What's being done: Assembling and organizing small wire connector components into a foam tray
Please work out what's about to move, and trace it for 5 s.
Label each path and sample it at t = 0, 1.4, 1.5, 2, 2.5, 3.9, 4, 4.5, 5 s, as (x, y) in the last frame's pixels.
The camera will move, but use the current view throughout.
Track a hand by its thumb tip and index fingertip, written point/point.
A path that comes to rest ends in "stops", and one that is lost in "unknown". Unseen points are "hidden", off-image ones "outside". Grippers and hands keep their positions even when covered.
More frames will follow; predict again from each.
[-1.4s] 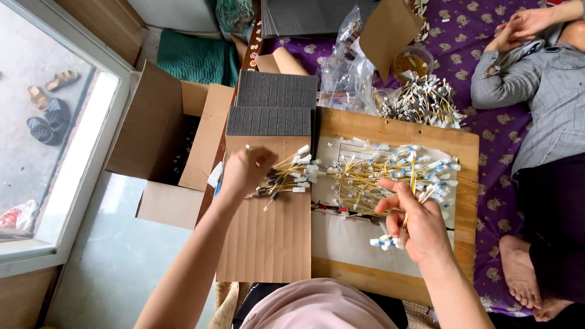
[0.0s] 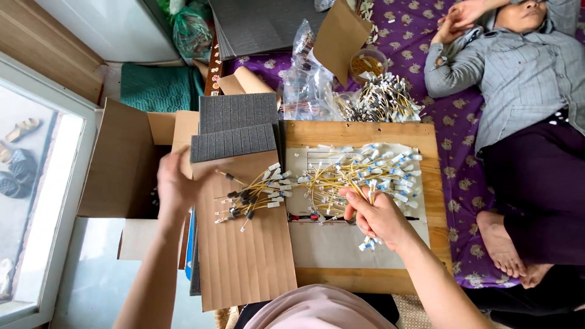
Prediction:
brown backing sheet with gray foam pads: (243, 218) (243, 218) (243, 218) (243, 214) (192, 206) (5, 264) outside (223, 272) (221, 272)
bunch of foam-wrapped yellow wires: (256, 195) (308, 145) (306, 142) (296, 156) stops
left hand: (214, 170)/(189, 145) (306, 157)/(301, 141) (307, 155)/(299, 136) (212, 166)/(189, 155) (114, 174)/(106, 165) outside (139, 246)/(137, 229) (258, 206)/(260, 187) (265, 214)/(263, 205)

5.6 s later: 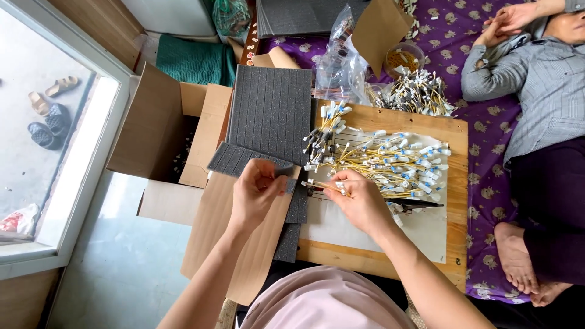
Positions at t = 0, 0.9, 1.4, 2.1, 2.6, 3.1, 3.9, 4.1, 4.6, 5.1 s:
bunch of yellow connector wires: (364, 198) (361, 196) (369, 186) (363, 208) (359, 206) (390, 224) (360, 198) (357, 201) stops
yellow wire with white connectors: (327, 186) (329, 190) (327, 187) (314, 207) (318, 215) stops
small gray foam pad: (283, 172) (326, 194) (326, 191) (317, 205) (320, 213) (313, 217) stops
small gray foam pad: hidden hidden hidden hidden hidden hidden (279, 176) (281, 176) (323, 200) (325, 194)
left hand: (284, 179)/(275, 174) (325, 197)/(319, 200) (319, 197)/(335, 214) (323, 214)/(319, 188) (319, 225)/(315, 182) (311, 200)/(321, 193) (281, 184)/(275, 174) (283, 185)/(275, 176) (322, 205)/(318, 204) (324, 195)/(321, 200)
right hand: (328, 193)/(324, 190) (333, 197)/(328, 184) (339, 188)/(335, 186) (328, 211)/(328, 211) (328, 217)/(329, 220) (354, 190)/(356, 169) (325, 190)/(320, 184) (329, 196)/(325, 186) (334, 193)/(324, 185) (335, 193)/(324, 187)

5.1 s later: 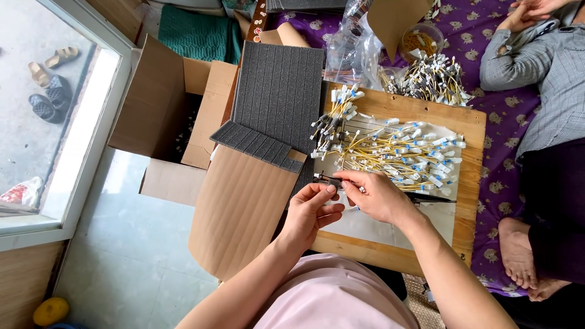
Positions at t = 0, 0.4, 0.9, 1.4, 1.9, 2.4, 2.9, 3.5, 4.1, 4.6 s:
bunch of yellow connector wires: (366, 192) (371, 189) (379, 198) (375, 206) (372, 214) (395, 237) (374, 231) (360, 203) (361, 184) (361, 182)
yellow wire with white connectors: (337, 181) (340, 181) (337, 192) (336, 192) (334, 201) (321, 183) hidden hidden hidden hidden
small gray foam pad: (334, 186) (338, 182) (338, 182) (335, 190) (333, 200) (301, 181) hidden hidden hidden hidden
left hand: (333, 187)/(330, 191) (331, 188)/(326, 199) (310, 160)/(341, 180) (326, 184)/(338, 175) (337, 209)/(336, 169) (315, 177)/(315, 170) (360, 215)/(356, 200) (326, 175)/(323, 173) (295, 147)/(300, 138) (277, 166)/(289, 148)
right hand: (345, 185)/(333, 178) (348, 185)/(338, 179) (349, 196)/(349, 194) (348, 200)/(346, 198) (343, 201)/(343, 199) (376, 221)/(356, 212) (350, 235)/(350, 189) (338, 187)/(338, 188) (338, 188)/(338, 180) (339, 188)/(338, 180)

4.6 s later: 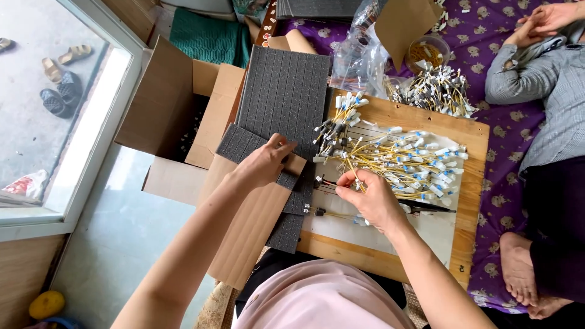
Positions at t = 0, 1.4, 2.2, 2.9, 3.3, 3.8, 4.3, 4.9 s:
brown backing sheet with gray foam pads: (250, 207) (241, 199) (241, 199) (241, 199) (241, 199) (241, 199) (241, 199) (248, 206)
bunch of yellow connector wires: (362, 187) (362, 187) (361, 188) (369, 192) (369, 198) (373, 233) (368, 215) (362, 192)
yellow wire with white connectors: (339, 185) (339, 185) (339, 185) (334, 190) (331, 195) (334, 214) (342, 217) (350, 220)
small gray foam pad: (285, 158) (327, 195) (333, 189) (334, 190) (333, 194) (319, 207) (329, 210) (340, 214)
left hand: (280, 169)/(293, 151) (322, 202)/(318, 199) (332, 187)/(328, 192) (333, 196)/(329, 173) (329, 206)/(327, 164) (329, 212)/(330, 202) (332, 195)/(332, 188) (268, 164)/(281, 148)
right hand: (340, 192)/(339, 184) (340, 190)/(341, 180) (346, 191)/(344, 187) (345, 197)/(342, 196) (343, 200)/(343, 203) (361, 188)/(342, 197) (335, 202)/(329, 196) (341, 188)/(341, 184)

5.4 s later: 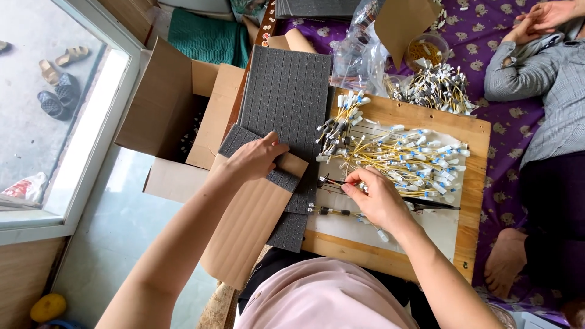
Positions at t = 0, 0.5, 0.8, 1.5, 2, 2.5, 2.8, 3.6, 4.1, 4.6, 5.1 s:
bunch of yellow connector wires: (366, 190) (367, 191) (367, 192) (367, 190) (367, 190) (376, 201) (380, 207) (382, 217) hidden hidden hidden
yellow wire with white connectors: (342, 184) (342, 184) (342, 186) (342, 183) (342, 183) (341, 194) (341, 194) (345, 202) (343, 243) stops
yellow wire with white connectors: hidden hidden hidden hidden hidden hidden hidden hidden (380, 199) (343, 182) (343, 183)
small gray foam pad: (275, 156) (271, 158) (320, 196) (335, 191) (338, 188) (340, 186) (340, 197) (343, 201) (334, 218) (325, 234) (325, 234)
left hand: (273, 167)/(285, 150) (274, 168)/(268, 154) (321, 201)/(313, 186) (337, 193)/(333, 197) (340, 183)/(334, 191) (313, 169)/(344, 186) (347, 206)/(342, 183) (353, 216)/(353, 180) (355, 215)/(354, 200) (321, 169)/(316, 175) (273, 155)/(288, 142)
right hand: (347, 185)/(347, 184) (347, 190)/(347, 184) (348, 194)/(344, 186) (347, 191)/(344, 185) (350, 194)/(343, 183) (352, 197)/(352, 201) (352, 202)/(352, 202) (354, 205)/(353, 207) (359, 192)/(363, 169) (346, 180)/(342, 177) (344, 188)/(344, 182)

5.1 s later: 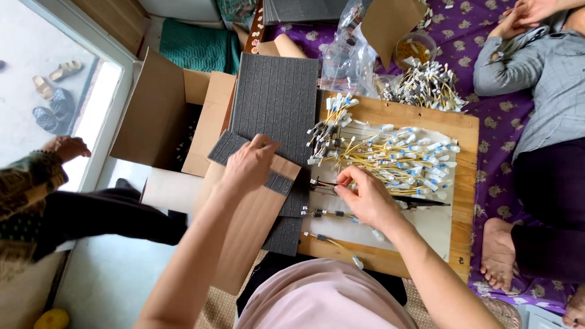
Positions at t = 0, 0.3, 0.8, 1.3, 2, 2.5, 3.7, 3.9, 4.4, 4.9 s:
yellow wire with white connectors: (335, 186) (334, 187) (334, 186) (333, 185) (333, 185) (334, 188) (333, 206) (348, 210) (338, 237) (338, 237)
small bunch of yellow connector wires: hidden hidden hidden hidden hidden hidden hidden hidden (364, 151) (371, 166)
small gray foam pad: hidden (261, 162) (250, 162) (325, 194) (328, 191) (328, 187) (330, 207) (313, 210) (321, 232) (321, 232)
left hand: (265, 162)/(279, 149) (258, 173)/(265, 156) (261, 178)/(244, 161) (321, 200)/(316, 196) (325, 189)/(322, 195) (299, 177)/(336, 194) (330, 214)/(327, 178) (330, 213)/(329, 200) (254, 161)/(257, 152) (234, 158)/(245, 142)
right hand: (336, 192)/(336, 186) (338, 191)/(338, 187) (338, 194)/(339, 188) (338, 194)/(334, 186) (338, 193)/(333, 187) (338, 191)/(337, 198) (331, 205)/(337, 217) (363, 177)/(354, 181) (346, 145)/(356, 158) (384, 145)/(389, 159)

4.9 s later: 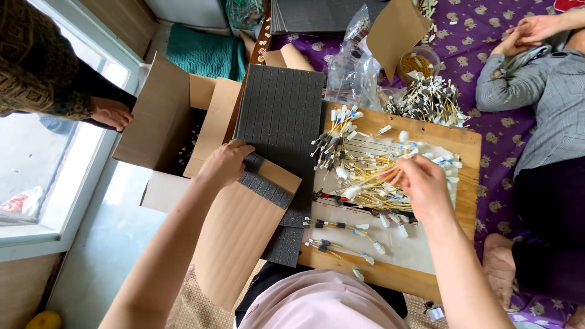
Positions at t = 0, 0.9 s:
small bunch of yellow connector wires: (377, 179) (351, 189)
left hand: (240, 166)/(251, 150) (257, 165)/(253, 159)
right hand: (390, 159)/(395, 173) (338, 197)/(336, 188)

